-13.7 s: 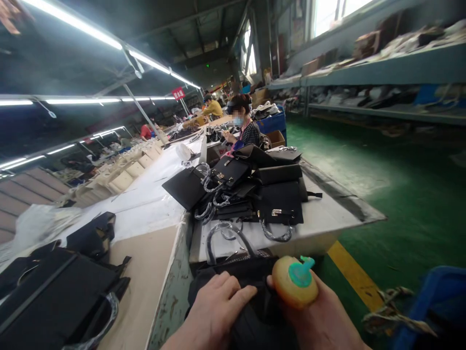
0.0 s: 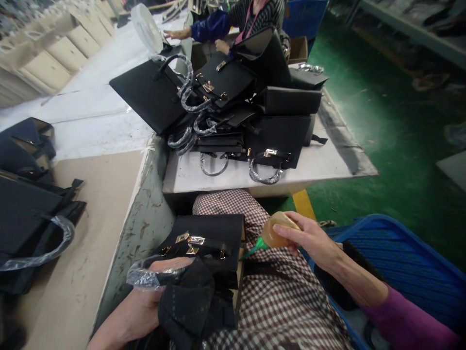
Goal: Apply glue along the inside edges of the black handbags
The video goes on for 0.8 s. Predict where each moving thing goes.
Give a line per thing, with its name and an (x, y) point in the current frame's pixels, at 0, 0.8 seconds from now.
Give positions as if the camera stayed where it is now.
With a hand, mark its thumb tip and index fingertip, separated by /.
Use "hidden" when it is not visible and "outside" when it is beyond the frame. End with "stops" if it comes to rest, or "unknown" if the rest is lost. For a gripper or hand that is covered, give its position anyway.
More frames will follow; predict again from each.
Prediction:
amber glue bottle with green nozzle: (279, 230) (288, 262)
right hand: (273, 225)/(273, 223) (281, 255)/(275, 247)

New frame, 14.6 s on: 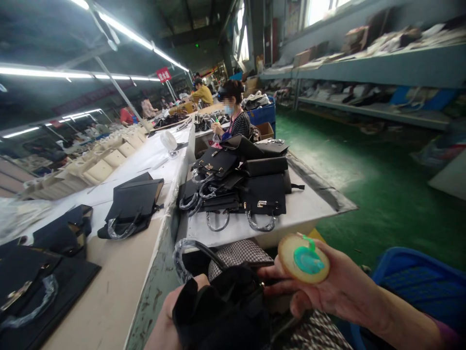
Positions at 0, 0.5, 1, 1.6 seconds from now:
amber glue bottle with green nozzle: (304, 259) (336, 264) (277, 266) (298, 246)
black handbag with gold clasp: (229, 311) (259, 325) (247, 334) (234, 316)
left hand: (212, 300)/(203, 296) (235, 303)/(243, 293) (240, 317)/(248, 294) (210, 305)/(216, 306)
right hand: (297, 234)/(277, 263) (333, 236)/(298, 265) (271, 236)/(254, 270) (294, 228)/(278, 248)

